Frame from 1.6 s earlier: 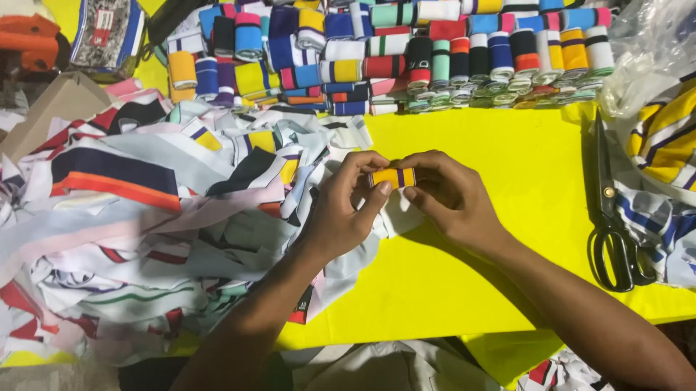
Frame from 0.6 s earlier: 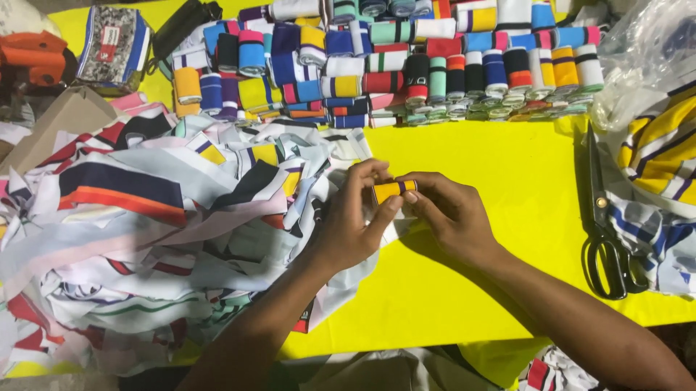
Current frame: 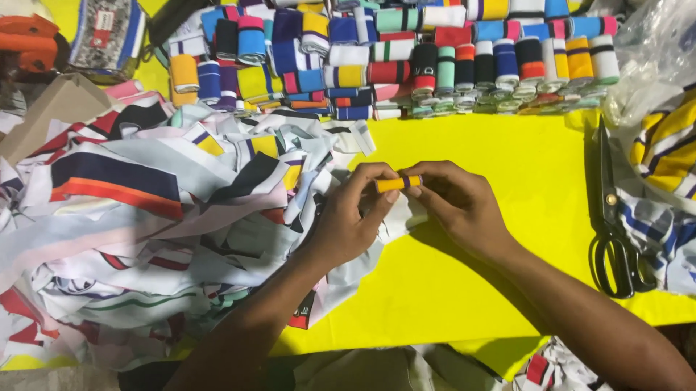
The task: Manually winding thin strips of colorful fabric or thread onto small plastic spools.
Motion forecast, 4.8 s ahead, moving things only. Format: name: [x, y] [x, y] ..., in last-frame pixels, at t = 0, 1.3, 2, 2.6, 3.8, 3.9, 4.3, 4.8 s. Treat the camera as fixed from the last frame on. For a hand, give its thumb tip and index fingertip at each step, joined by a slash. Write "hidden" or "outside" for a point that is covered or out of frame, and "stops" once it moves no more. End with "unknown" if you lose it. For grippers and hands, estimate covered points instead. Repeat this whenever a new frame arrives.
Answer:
left hand: [393, 198]/[392, 177] [391, 191]/[393, 176] [395, 189]/[397, 174] [391, 193]/[393, 173] [391, 188]/[391, 172] [394, 190]/[393, 172] [409, 208]/[395, 164] [394, 196]/[391, 171]
right hand: [416, 191]/[406, 169] [420, 188]/[408, 168] [418, 193]/[408, 175] [421, 188]/[410, 168] [418, 185]/[409, 152] [419, 186]/[406, 156] [416, 196]/[400, 176] [421, 190]/[410, 169]

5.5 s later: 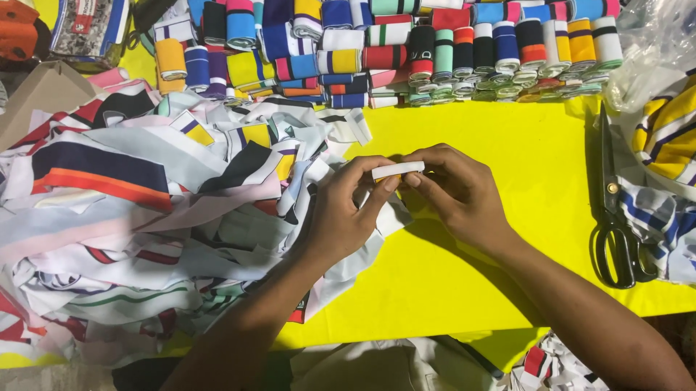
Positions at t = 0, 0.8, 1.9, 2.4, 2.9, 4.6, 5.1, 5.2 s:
yellow fabric roll with purple stripe: [398, 171] [399, 172] [398, 171] [395, 172] [396, 175] [386, 13] [387, 19] [387, 20]
left hand: [395, 186]/[391, 166] [394, 183]/[394, 171] [399, 185]/[393, 166] [394, 184]/[391, 168] [392, 185]/[395, 169] [363, 57]/[361, 53] [380, 42]/[379, 16] [381, 43]/[379, 17]
right hand: [414, 180]/[406, 158] [414, 181]/[406, 162] [415, 177]/[407, 155] [411, 182]/[404, 152] [414, 182]/[407, 160] outside outside/[402, 11] [408, 0]/[408, 16]

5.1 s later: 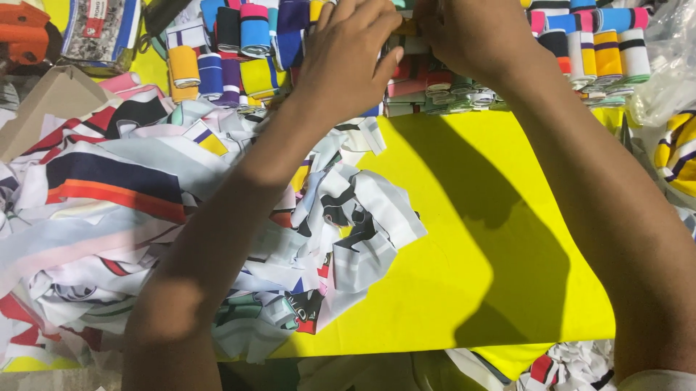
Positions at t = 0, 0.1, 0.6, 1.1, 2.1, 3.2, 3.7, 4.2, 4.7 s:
white fabric strip with black stripe: [378, 203] [378, 203] [378, 203] [363, 197] [476, 200] [424, 194] [431, 211] [424, 208] [417, 211]
left hand: [400, 50]/[400, 24] [401, 51]/[400, 24] [380, 116]/[372, 111] [304, 215]/[304, 199] [439, 250]/[440, 240] [421, 220]/[418, 221] [422, 222]/[419, 207] [419, 208]/[418, 195] [418, 208]/[416, 200]
right hand: [431, 5]/[422, 17] [430, 6]/[428, 21] [412, 122]/[392, 120] [373, 205]/[364, 189] [541, 139]/[529, 141] [439, 201]/[436, 191] [445, 208]/[436, 199] [438, 206]/[430, 190] [433, 203]/[426, 197]

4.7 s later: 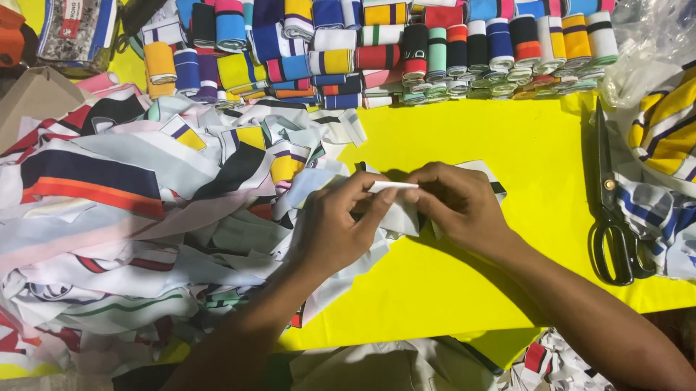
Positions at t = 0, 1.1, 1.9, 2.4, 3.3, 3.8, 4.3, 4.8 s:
left hand: [391, 194]/[390, 188] [388, 188]/[390, 179] [389, 196]/[388, 181] [380, 193]/[385, 183] [388, 196]/[384, 175] [384, 194]/[387, 180] [385, 201]/[390, 188] [380, 190]/[375, 169]
right hand: [409, 191]/[402, 186] [409, 188]/[400, 176] [409, 186]/[399, 174] [413, 188]/[399, 178] [408, 193]/[399, 171] [412, 190]/[401, 174] [419, 194]/[402, 184] [407, 183]/[399, 165]

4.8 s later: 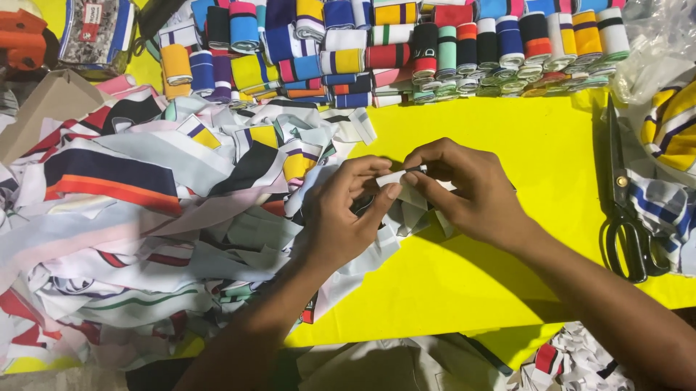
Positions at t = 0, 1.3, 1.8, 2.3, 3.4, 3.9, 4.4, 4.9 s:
white fabric strip with black stripe: [403, 187] [408, 192] [405, 191] [409, 195] [400, 182] [398, 181] [404, 188] [444, 194]
left hand: [390, 187]/[385, 167] [394, 190]/[385, 175] [393, 190]/[388, 177] [394, 191]/[395, 182] [389, 179]/[382, 165] [389, 178]/[379, 167] [392, 185]/[393, 173] [430, 243]/[424, 221]
right hand: [416, 180]/[408, 163] [417, 187]/[411, 172] [413, 190]/[403, 172] [423, 193]/[412, 178] [418, 188]/[411, 150] [409, 194]/[401, 148] [419, 191]/[413, 172] [477, 165]/[478, 152]

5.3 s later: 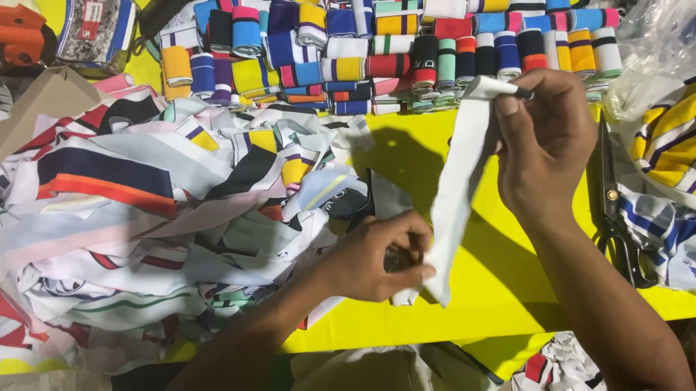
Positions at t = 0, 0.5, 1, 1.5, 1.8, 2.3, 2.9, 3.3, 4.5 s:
white fabric strip with black stripe: [462, 168] [395, 193] [393, 201] [395, 198] [391, 194] [392, 192] [394, 190] [383, 182] [395, 194]
left hand: [430, 270]/[421, 249] [396, 204]/[380, 171] [387, 195]/[385, 184] [380, 203]/[386, 189] [386, 192]/[383, 182] [382, 188]/[382, 179] [385, 188]/[384, 177] [373, 180]/[372, 169] [383, 195]/[386, 182]
right hand: [504, 100]/[513, 92] [409, 183]/[405, 164] [404, 191]/[395, 175] [410, 193]/[397, 178] [401, 192]/[391, 162] [403, 189]/[390, 169] [408, 188]/[399, 167] [396, 201]/[392, 144] [410, 191]/[399, 170]

